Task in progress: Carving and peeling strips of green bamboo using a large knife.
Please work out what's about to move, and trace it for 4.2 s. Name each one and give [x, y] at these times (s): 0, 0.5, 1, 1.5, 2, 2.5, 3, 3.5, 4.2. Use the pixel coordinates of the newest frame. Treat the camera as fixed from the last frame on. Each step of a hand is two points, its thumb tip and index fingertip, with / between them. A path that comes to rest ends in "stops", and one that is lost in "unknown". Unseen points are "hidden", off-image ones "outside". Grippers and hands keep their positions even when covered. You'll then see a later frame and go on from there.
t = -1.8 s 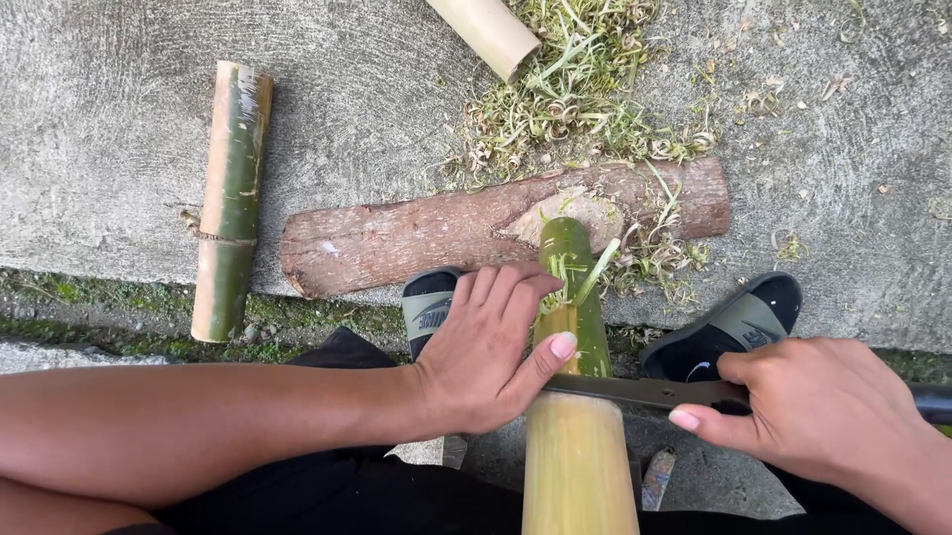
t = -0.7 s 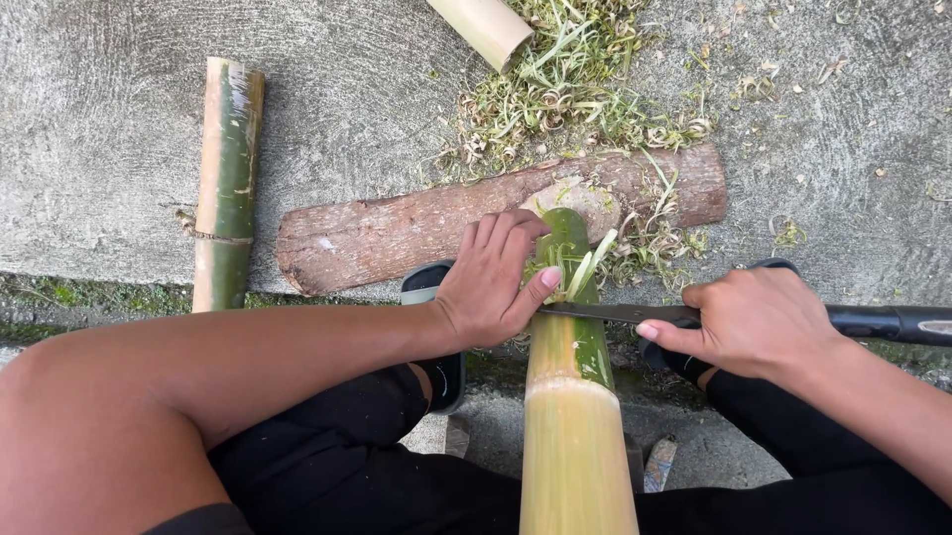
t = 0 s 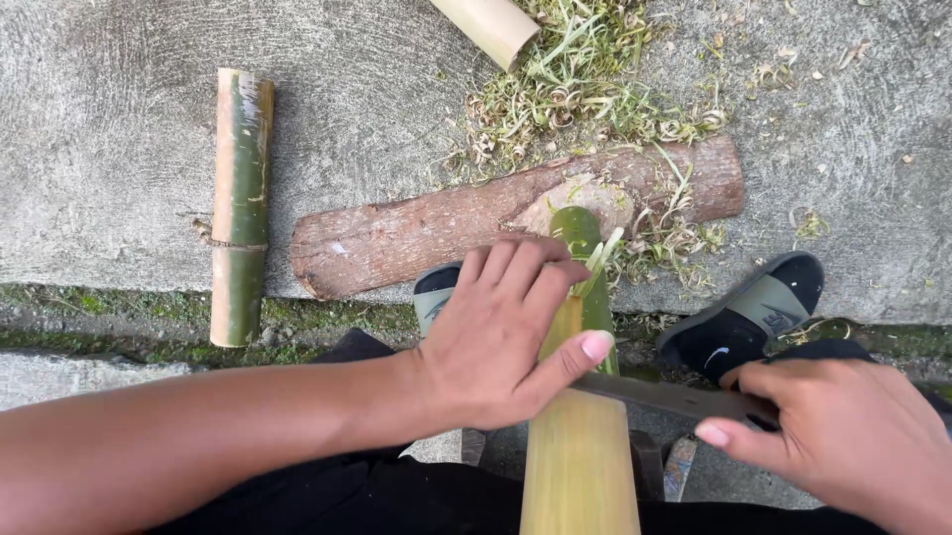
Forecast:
large knife with black handle: [677, 400] [674, 424] [670, 419] [670, 425] [669, 411] [666, 416] [666, 414] [650, 384] [649, 339]
left hand: [592, 338]/[573, 270] [604, 358]/[581, 286] [600, 358]/[594, 295] [593, 357]/[589, 290] [580, 332]/[573, 263] [583, 340]/[574, 268] [584, 342]/[585, 266] [572, 316]/[573, 253] [587, 277]/[570, 222]
right hand: [702, 423]/[757, 410] [703, 459]/[754, 435] [693, 453]/[746, 419] [698, 463]/[749, 426] [686, 432]/[759, 426] [693, 450]/[755, 442] [688, 444]/[756, 435] [667, 407]/[738, 412] [654, 357]/[704, 363]

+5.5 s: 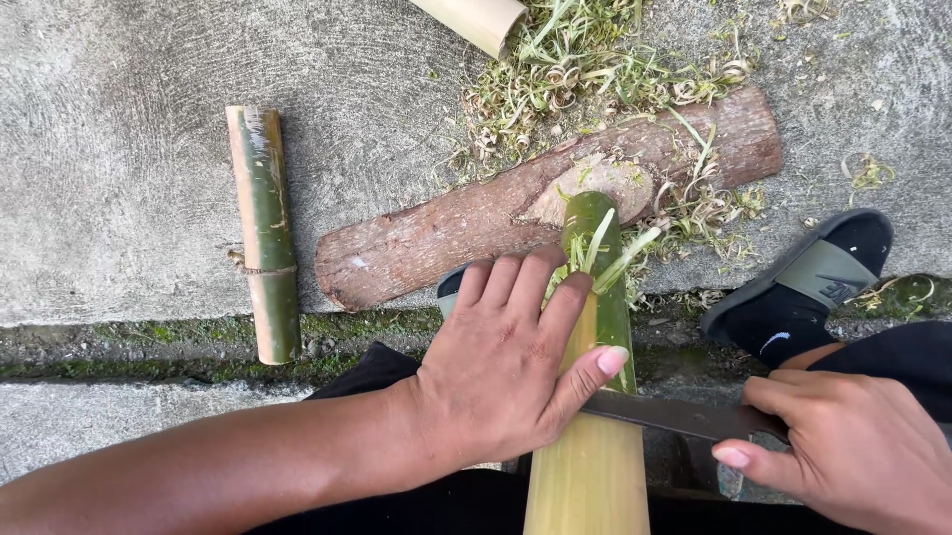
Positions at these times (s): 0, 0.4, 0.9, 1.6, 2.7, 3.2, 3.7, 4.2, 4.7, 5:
large knife with black handle: [689, 419] [679, 401] [683, 364] [687, 324] [733, 321] [740, 345] [711, 344] [706, 369] [711, 424] [705, 416]
long, partly peeled bamboo pole: [593, 386] [593, 386] [593, 386] [593, 386] [603, 360] [604, 367] [600, 375] [598, 387] [604, 394] [604, 394]
left hand: [615, 361]/[576, 276] [604, 339]/[575, 277] [607, 304]/[586, 242] [528, 429]/[691, 412] [614, 487]/[637, 493] [597, 462]/[646, 482] [585, 471]/[631, 481] [528, 531]/[598, 516] [606, 361]/[593, 284] [606, 361]/[591, 280]
right hand: [718, 447]/[771, 422] [707, 436]/[774, 415] [698, 387]/[765, 381] [698, 345]/[749, 344] [810, 368]/[822, 363] [805, 387]/[818, 367] [769, 382]/[850, 402] [761, 399]/[801, 391] [755, 455]/[812, 428] [735, 448]/[795, 423]

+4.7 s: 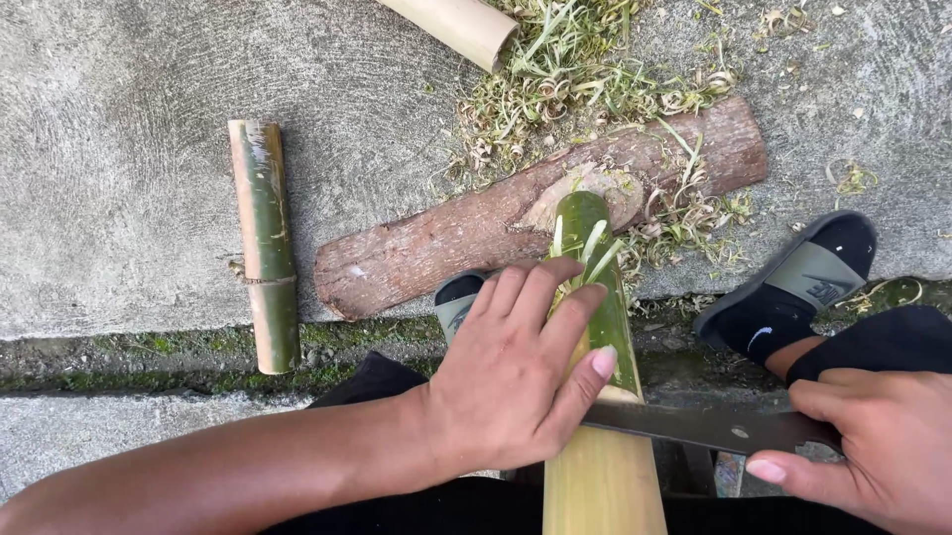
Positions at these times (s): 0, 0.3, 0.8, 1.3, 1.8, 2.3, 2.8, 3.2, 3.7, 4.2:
large knife with black handle: [714, 428] [707, 421] [694, 424] [692, 421] [687, 420] [665, 378] [683, 412] [722, 336] [849, 271] [855, 353]
long, partly peeled bamboo pole: [604, 394] [604, 394] [604, 394] [604, 394] [604, 394] [604, 394] [604, 394] [603, 396] [618, 414] [608, 401]
left hand: [607, 364]/[593, 290] [607, 364]/[591, 286] [597, 371]/[582, 293] [579, 369]/[580, 288] [570, 373]/[586, 285] [550, 322]/[553, 245] [561, 365]/[584, 256] outside outside outside
right hand: [761, 462]/[818, 435] [740, 454]/[800, 429] [725, 454]/[779, 426] [722, 452]/[792, 430] [717, 457]/[782, 419] [692, 396]/[777, 381] [716, 441]/[790, 421] [783, 370]/[863, 381] outside [939, 441]/outside

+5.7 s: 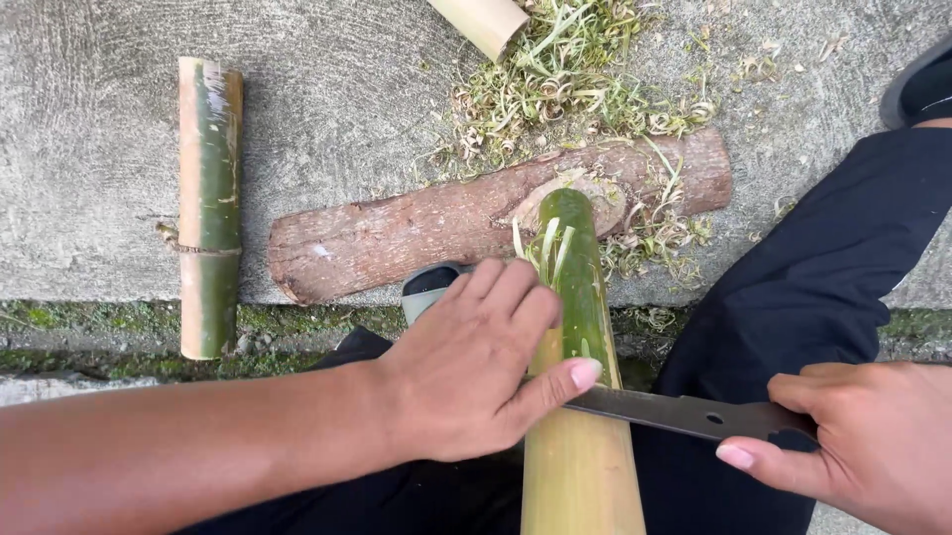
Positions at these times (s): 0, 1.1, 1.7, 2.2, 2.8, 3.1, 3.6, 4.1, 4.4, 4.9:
large knife with black handle: [692, 415] [702, 421] [698, 412] [688, 410] [687, 406] [685, 404] [665, 351] [659, 341] [654, 311] [676, 399]
left hand: [586, 373]/[543, 318] [564, 354]/[569, 311] [577, 354]/[578, 306] [578, 351]/[586, 298] [577, 347]/[593, 290] [578, 346]/[596, 280] [576, 302]/[582, 236] [584, 290]/[573, 204] [583, 271]/[561, 181] [585, 349]/[563, 246]
right hand: [731, 451]/[817, 439] [743, 460]/[816, 453] [729, 450]/[806, 441] [710, 442]/[791, 439] [708, 439]/[771, 421] [705, 438]/[774, 422] [682, 384]/[747, 379] [676, 358]/[742, 353] [669, 338]/[734, 333] [695, 423]/[767, 420]

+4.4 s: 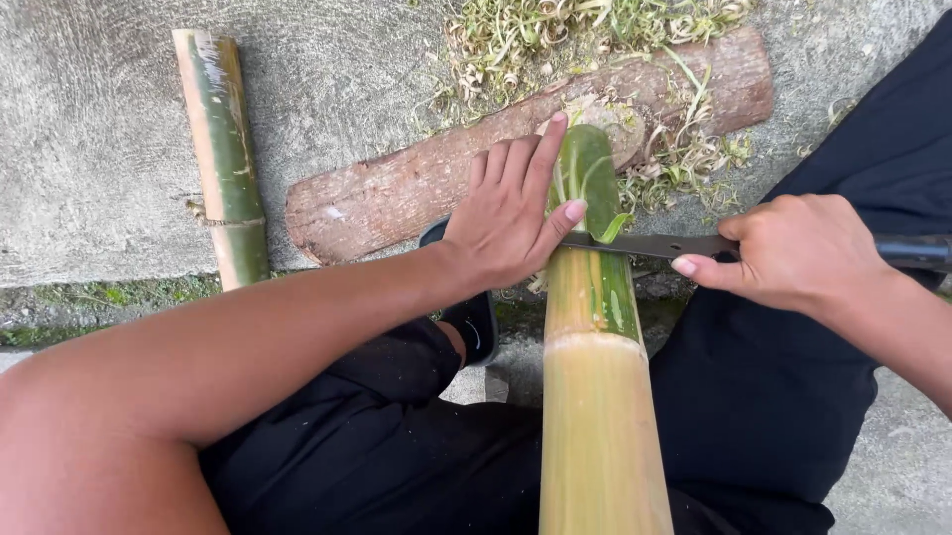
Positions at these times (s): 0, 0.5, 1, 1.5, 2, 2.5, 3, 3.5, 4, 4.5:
large knife with black handle: [660, 247] [682, 330] [685, 332] [675, 315] [653, 236] [685, 338] [664, 298] [675, 322] [663, 282] [652, 237]
left hand: [579, 210]/[551, 119] [576, 281]/[551, 182] [576, 280]/[556, 188] [573, 268]/[556, 181] [561, 196]/[536, 112] [582, 284]/[566, 186] [579, 248]/[564, 163] [570, 281]/[562, 189] [566, 245]/[560, 165] [570, 206]/[558, 117]
right hand: [680, 275]/[753, 266] [709, 357]/[788, 350] [716, 369]/[797, 354] [700, 345]/[787, 328] [671, 264]/[742, 260] [718, 374]/[797, 358] [694, 325]/[768, 325] [706, 357]/[787, 343] [685, 314]/[773, 302] [667, 259]/[737, 257]

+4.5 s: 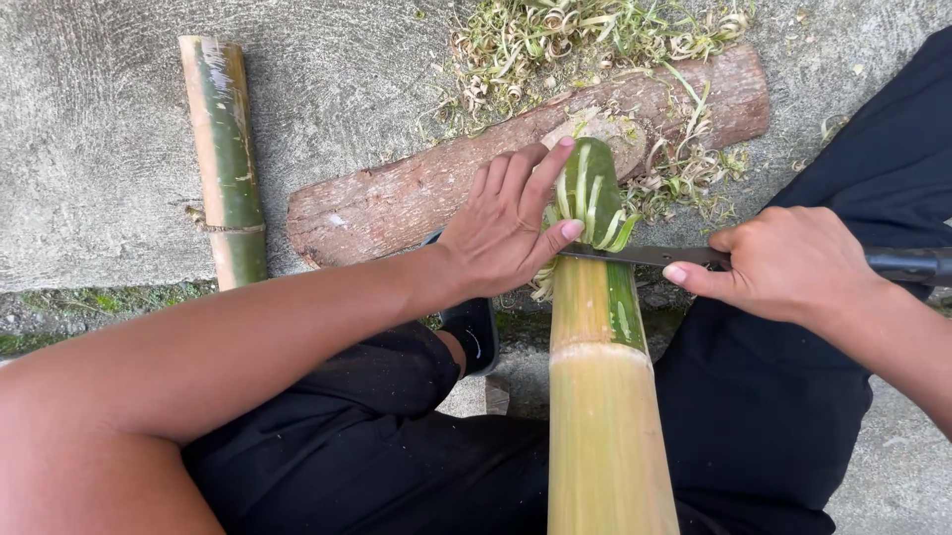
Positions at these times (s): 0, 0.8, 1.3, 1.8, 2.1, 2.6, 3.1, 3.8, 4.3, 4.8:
large knife with black handle: [654, 256] [686, 361] [668, 334] [682, 369] [681, 369] [675, 347] [657, 272] [686, 371] [683, 363] [672, 334]
left hand: [574, 225]/[562, 139] [600, 298]/[598, 193] [588, 282]/[587, 205] [594, 295]/[602, 197] [588, 304]/[609, 201] [586, 293]/[612, 196] [589, 218]/[588, 131] [623, 279]/[619, 171] [605, 279]/[640, 172] [593, 255]/[607, 153]
right hand: [669, 277]/[738, 275] [709, 404]/[784, 388] [692, 359]/[764, 350] [708, 412]/[778, 404] [703, 412]/[773, 390] [691, 384]/[754, 367] [668, 296]/[728, 300] [697, 416]/[750, 405] [690, 409]/[751, 392] [682, 372]/[752, 368]

